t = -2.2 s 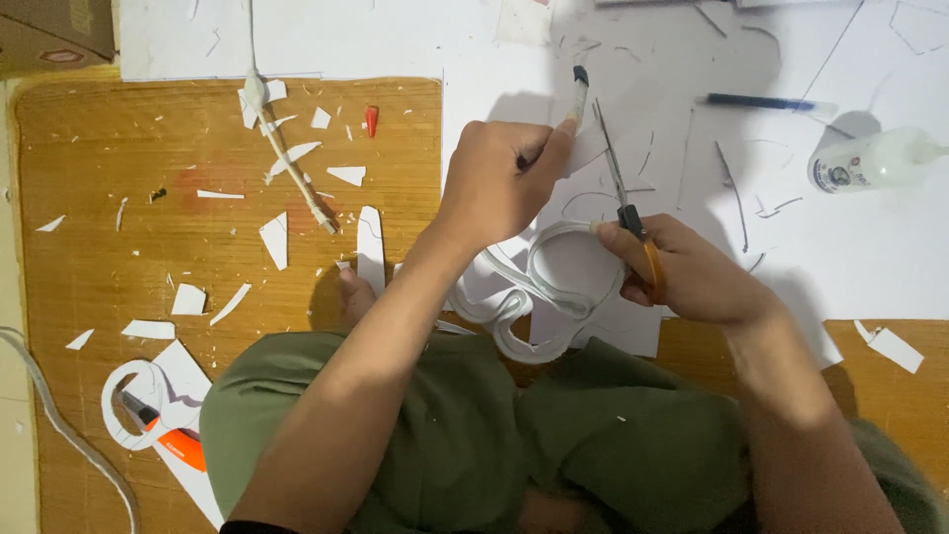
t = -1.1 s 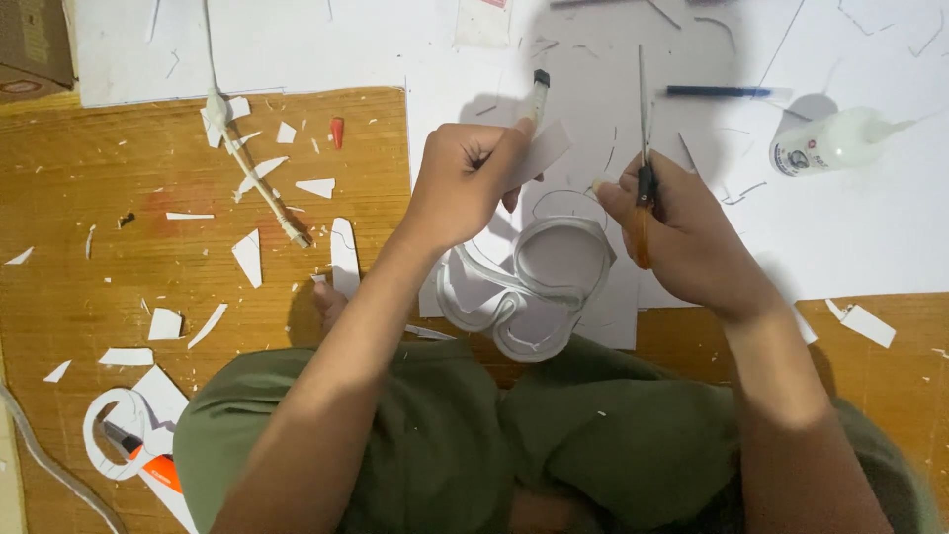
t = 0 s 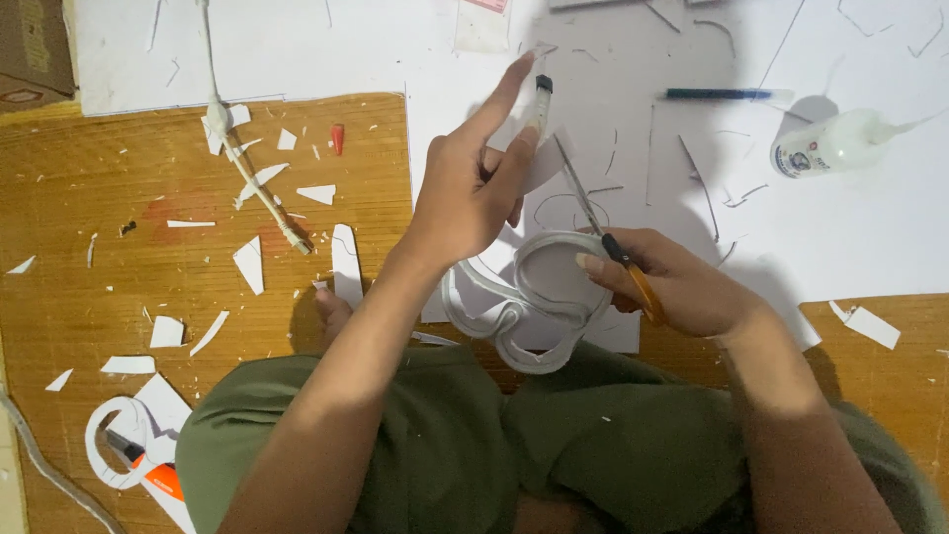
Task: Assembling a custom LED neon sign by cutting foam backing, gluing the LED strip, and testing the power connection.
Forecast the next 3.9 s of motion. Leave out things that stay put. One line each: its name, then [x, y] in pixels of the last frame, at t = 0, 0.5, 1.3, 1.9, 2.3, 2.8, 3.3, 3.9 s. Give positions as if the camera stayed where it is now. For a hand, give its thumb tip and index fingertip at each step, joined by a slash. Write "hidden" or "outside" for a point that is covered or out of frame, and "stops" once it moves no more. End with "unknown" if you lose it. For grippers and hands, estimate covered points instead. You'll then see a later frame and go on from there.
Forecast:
white LED neon sign on foam backing: [522, 294] [521, 302] [511, 316] [516, 312] [511, 300] [498, 284] [516, 241] [512, 231]
orange-handled scissors: [609, 243] [596, 239] [590, 235] [591, 231] [594, 230] [624, 220] [633, 228] [630, 241]
left hand: [526, 140]/[530, 61] [524, 132]/[556, 117] [533, 133]/[545, 116] [530, 146]/[544, 116] [547, 164]/[558, 122] [499, 135]/[512, 181] [535, 141]/[502, 203] [557, 160]/[504, 203]
right hand: [583, 265]/[595, 294] [580, 256]/[576, 290] [580, 251]/[558, 283] [586, 237]/[568, 284] [580, 238]/[569, 282] [606, 231]/[574, 260] [594, 254]/[581, 230] [612, 292]/[573, 236]

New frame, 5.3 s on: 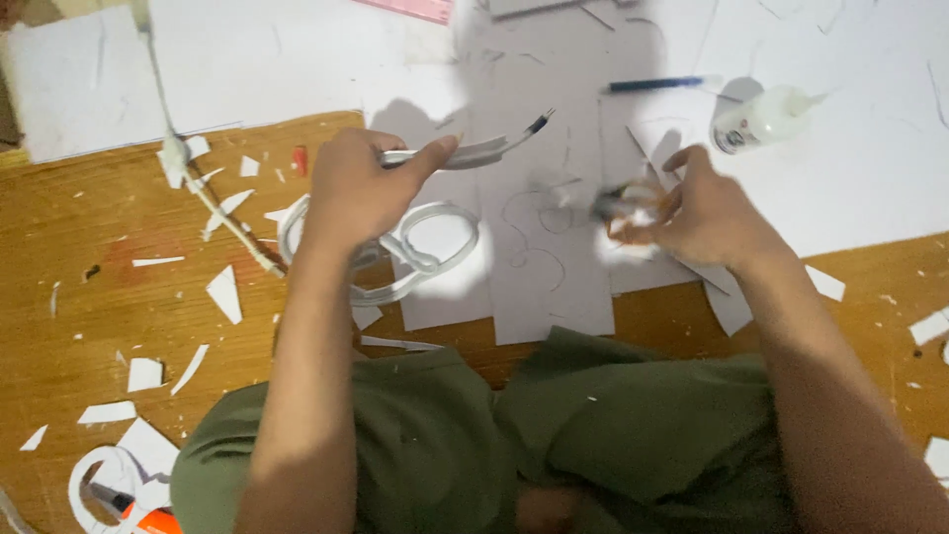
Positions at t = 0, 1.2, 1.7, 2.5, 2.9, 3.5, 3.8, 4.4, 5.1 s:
white LED neon sign on foam backing: [397, 237] [395, 240] [400, 237] [406, 247] [417, 243] [443, 231] [438, 226] [427, 224] [422, 216]
orange-handled scissors: [608, 205] [518, 261] stops
left hand: [455, 144]/[419, 187] [430, 133]/[421, 177] [438, 131]/[424, 181] [431, 133]/[419, 190] [443, 146]/[424, 195] [465, 152]/[451, 173] [476, 153]/[425, 173] [474, 156]/[407, 153] [493, 171]/[425, 150]

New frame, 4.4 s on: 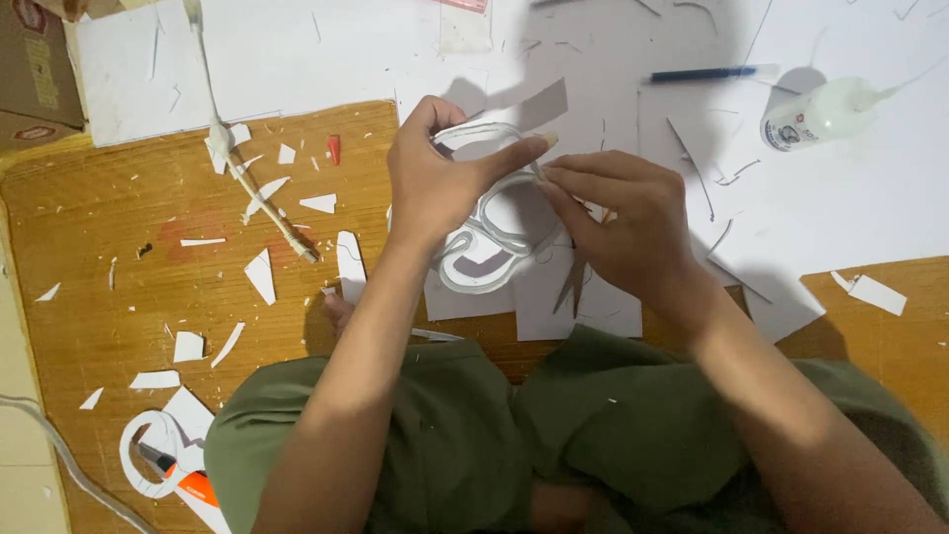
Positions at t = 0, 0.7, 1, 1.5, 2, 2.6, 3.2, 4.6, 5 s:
white LED neon sign on foam backing: [486, 215] [481, 206] [469, 210] [468, 214] [469, 218] [480, 231] [486, 237] [489, 249] [491, 247]
orange-handled scissors: [577, 270] [577, 270] [577, 270] [580, 256] [578, 238] [583, 207] [574, 201] stops
left hand: [539, 147]/[471, 143] [557, 163]/[488, 140] [539, 166]/[481, 144] [497, 139]/[453, 121] [496, 139]/[468, 129] [516, 151]/[488, 142] [525, 158]/[501, 145] [497, 117]/[510, 149] [506, 118]/[513, 144]
right hand: [548, 190]/[544, 172] [552, 191]/[545, 179] [591, 195]/[566, 172] [630, 232]/[586, 205] [611, 258]/[619, 232] [574, 242]/[581, 243] [574, 228]/[566, 237] [554, 222]/[560, 257] [555, 219]/[562, 260]

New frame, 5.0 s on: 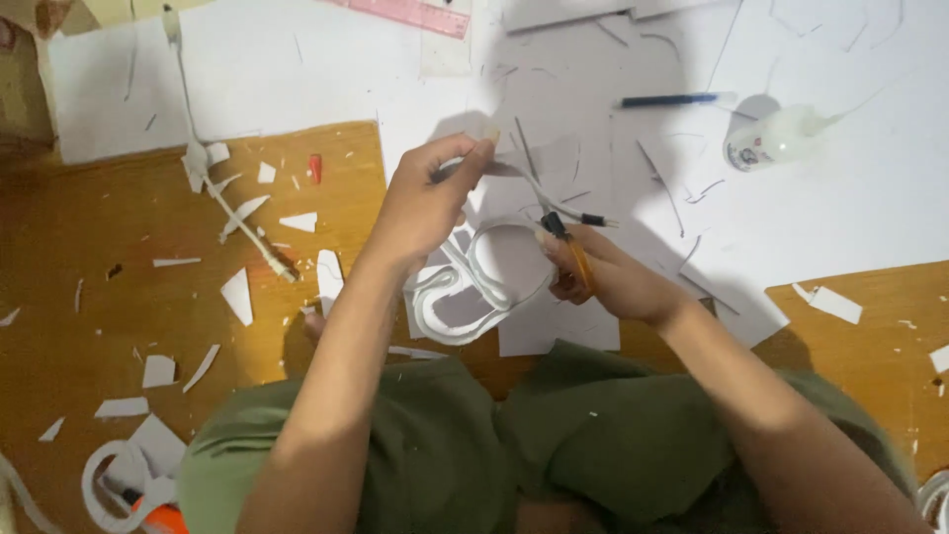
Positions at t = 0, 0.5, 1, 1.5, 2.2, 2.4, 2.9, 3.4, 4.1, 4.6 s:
orange-handled scissors: [552, 221] [549, 215] [551, 215] [548, 215] [553, 212] [563, 207] [608, 174] [610, 159] stops
left hand: [490, 144]/[498, 168] [484, 144]/[497, 161] [485, 146]/[498, 160] [485, 148]/[497, 165] [489, 143]/[498, 167] [488, 144]/[496, 167] [471, 142]/[494, 157] [496, 167]/[508, 185] [493, 196]/[499, 175] [493, 190]/[502, 167]
right hand: [539, 239]/[546, 279] [532, 231]/[534, 265] [533, 229]/[543, 270] [536, 233]/[526, 265] [537, 226]/[529, 262] [540, 213]/[542, 258] [609, 191]/[636, 180] [580, 193]/[568, 175] [590, 209]/[579, 194] [573, 219]/[571, 195]

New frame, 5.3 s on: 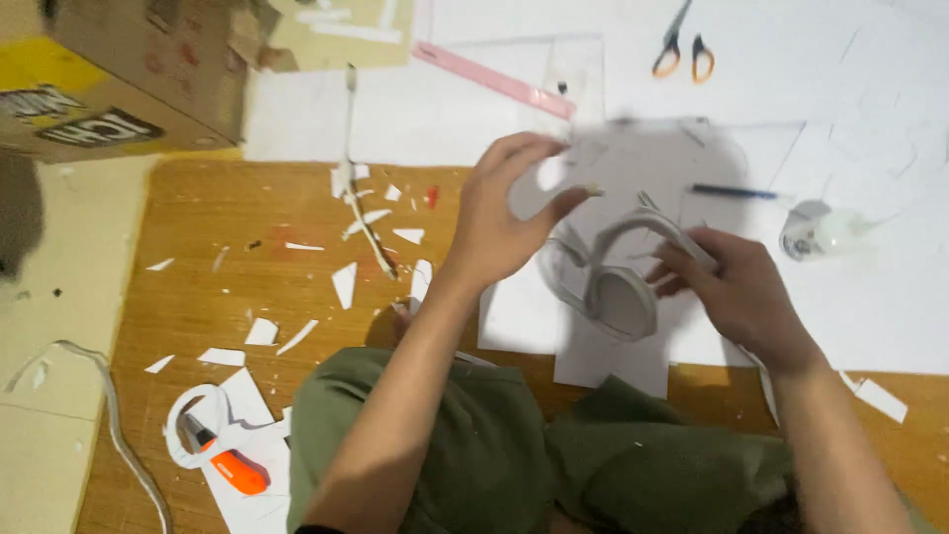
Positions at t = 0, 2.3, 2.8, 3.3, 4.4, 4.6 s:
white LED neon sign on foam backing: [605, 279] [671, 258] outside outside [39, 92] [47, 92]
white power cable with connector: [350, 181] [350, 181] [350, 181] [350, 181] [421, 67] outside
left hand: [584, 204]/[566, 157] [517, 280]/[579, 245] outside outside outside outside

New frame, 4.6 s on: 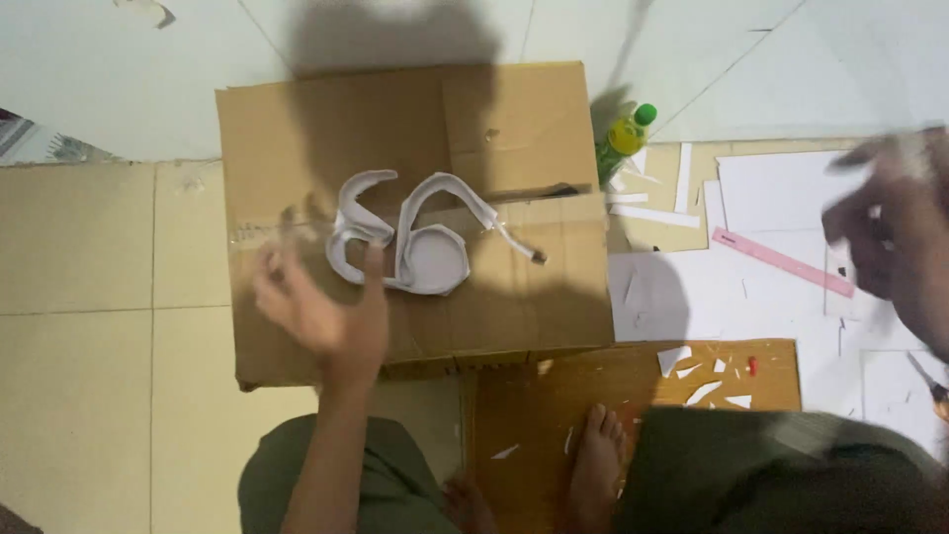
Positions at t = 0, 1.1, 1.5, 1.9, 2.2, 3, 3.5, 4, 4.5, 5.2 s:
white LED neon sign on foam backing: [406, 234] [406, 234] [394, 210] [398, 220] [403, 216] [398, 212] [400, 215] [400, 208] [385, 211] [400, 212]
white power cable with connector: [897, 223] [666, 182] [616, 167] [570, 157] [564, 201] [531, 206] [542, 214] [541, 207] [531, 216] [541, 212]
left hand: [386, 246]/[313, 217] [581, 323]/[626, 282] [516, 252]/[515, 210] [528, 231]/[521, 226] [531, 223]/[528, 215] [524, 223]/[530, 221] [523, 228]/[537, 223] [530, 223]/[500, 151] [517, 230]/[519, 193] [527, 227]/[515, 208]
right hand: [893, 163]/[840, 156] [835, 127]/[777, 139] [685, 151]/[671, 181] [650, 178]/[656, 224] [617, 241]/[627, 258] [584, 248]/[610, 267] [588, 249]/[601, 267] [586, 236]/[619, 272] [583, 244]/[594, 269] [588, 247]/[598, 264]

